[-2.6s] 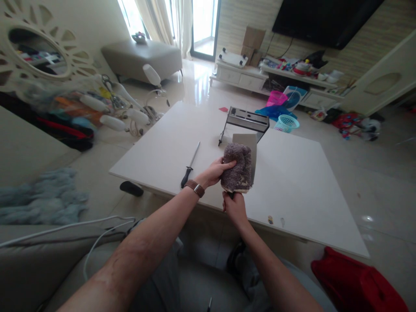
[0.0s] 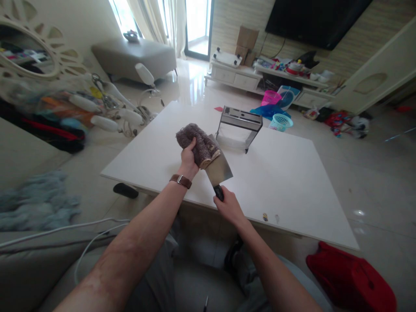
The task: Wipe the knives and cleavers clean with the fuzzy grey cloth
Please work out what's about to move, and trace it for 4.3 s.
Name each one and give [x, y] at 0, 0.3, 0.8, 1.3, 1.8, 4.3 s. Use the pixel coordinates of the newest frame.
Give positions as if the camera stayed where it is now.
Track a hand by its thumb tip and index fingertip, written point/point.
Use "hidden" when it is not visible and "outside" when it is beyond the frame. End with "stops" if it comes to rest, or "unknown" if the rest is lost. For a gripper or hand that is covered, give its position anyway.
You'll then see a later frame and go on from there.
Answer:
fuzzy grey cloth: [199, 145] [202, 144] [224, 160] [228, 166] [223, 159] hidden
steel cleaver with black handle: [218, 170] [223, 167] [243, 160] [241, 157] [238, 155] [230, 158]
left hand: [197, 136]/[201, 136] [199, 135]/[204, 135] [222, 153]/[225, 155] [231, 162]/[230, 159] [227, 155]/[227, 154] unknown
right hand: [216, 197]/[218, 198] [216, 194]/[220, 197] [225, 187]/[224, 188] [221, 188]/[220, 194] [227, 184]/[227, 187] [237, 179]/[231, 183]

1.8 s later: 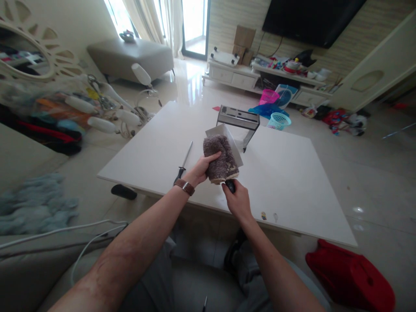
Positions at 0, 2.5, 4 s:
fuzzy grey cloth: [220, 159] hidden [191, 143]
steel cleaver with black handle: [235, 154] [227, 157] [215, 169]
right hand: [224, 184]/[225, 187] [234, 178]/[228, 182] [226, 183]/[229, 193]

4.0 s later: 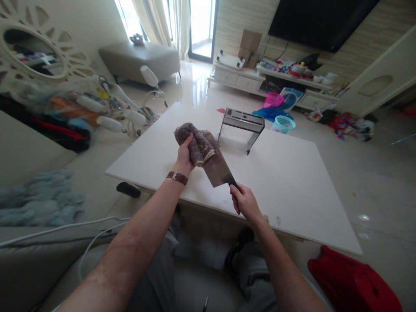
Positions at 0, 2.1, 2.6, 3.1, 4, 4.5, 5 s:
fuzzy grey cloth: [196, 144] hidden hidden [213, 152] [210, 152] [220, 159] [214, 154]
steel cleaver with black handle: [219, 170] [224, 174] [224, 174] [230, 168] [226, 169] [234, 163] [231, 164]

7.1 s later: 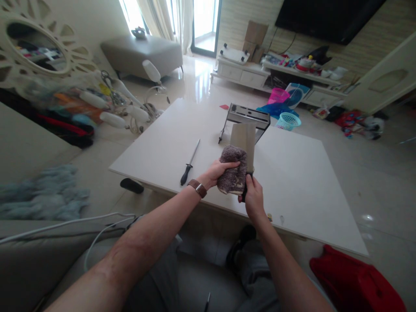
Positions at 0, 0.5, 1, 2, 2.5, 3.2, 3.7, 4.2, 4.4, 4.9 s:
fuzzy grey cloth: [233, 170] [222, 156] hidden hidden [209, 145] [225, 157] [232, 169] [234, 174] [232, 169] [231, 163]
steel cleaver with black handle: [248, 155] [238, 160] [224, 165] [228, 168] [230, 164] [239, 157] [249, 153] [259, 156] [260, 155] [246, 154]
left hand: [241, 163]/[238, 160] [227, 150]/[225, 147] unknown
right hand: [246, 173]/[242, 183] [240, 175]/[238, 185] [233, 180]/[234, 190] [235, 179]/[235, 188] [237, 179]/[236, 188] [241, 176]/[238, 185] [250, 174]/[246, 184] [259, 172]/[252, 180] [259, 172]/[252, 179] [245, 174]/[243, 185]

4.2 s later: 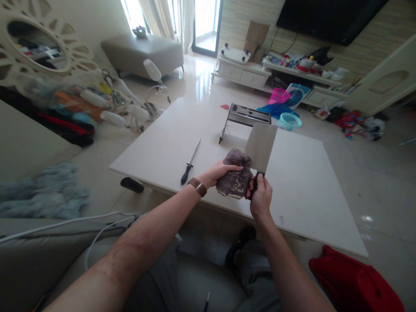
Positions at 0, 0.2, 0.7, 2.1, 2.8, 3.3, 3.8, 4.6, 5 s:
fuzzy grey cloth: [235, 174] [233, 169] [232, 163] [231, 163] [216, 150] [209, 144] [202, 139] [229, 153] [232, 156]
steel cleaver with black handle: [260, 156] [260, 156] [247, 154] [248, 155] [235, 162] [223, 167] [248, 154] [250, 177] [241, 182]
left hand: [244, 169]/[242, 165] [239, 160]/[240, 162] [237, 155]/[238, 156] [237, 157]/[238, 157] [221, 145]/[219, 142] unknown
right hand: [260, 172]/[253, 180] [260, 172]/[253, 179] [245, 174]/[243, 185] [247, 175]/[244, 185] [238, 178]/[237, 187] [233, 184]/[235, 192] [250, 176]/[248, 183] [247, 176]/[245, 182] [239, 179]/[239, 187]

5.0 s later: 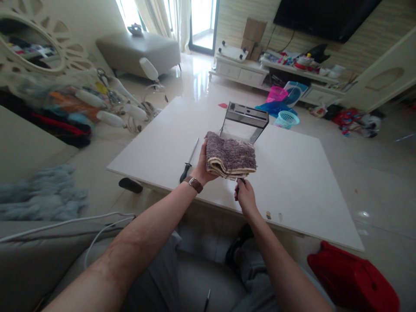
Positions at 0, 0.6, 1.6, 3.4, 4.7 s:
fuzzy grey cloth: [230, 155] [235, 158] [238, 159] [237, 170] [234, 171]
steel cleaver with black handle: [239, 180] [236, 183] [237, 182] [240, 192] [241, 156]
left hand: [210, 139]/[228, 141] [217, 143]/[231, 146] [219, 151]/[232, 150] [235, 175]/[237, 172] [240, 182]/[244, 178]
right hand: [238, 178]/[237, 185] [233, 180]/[235, 187] [239, 173]/[235, 180] [242, 174]/[240, 178] [241, 173]/[238, 172]

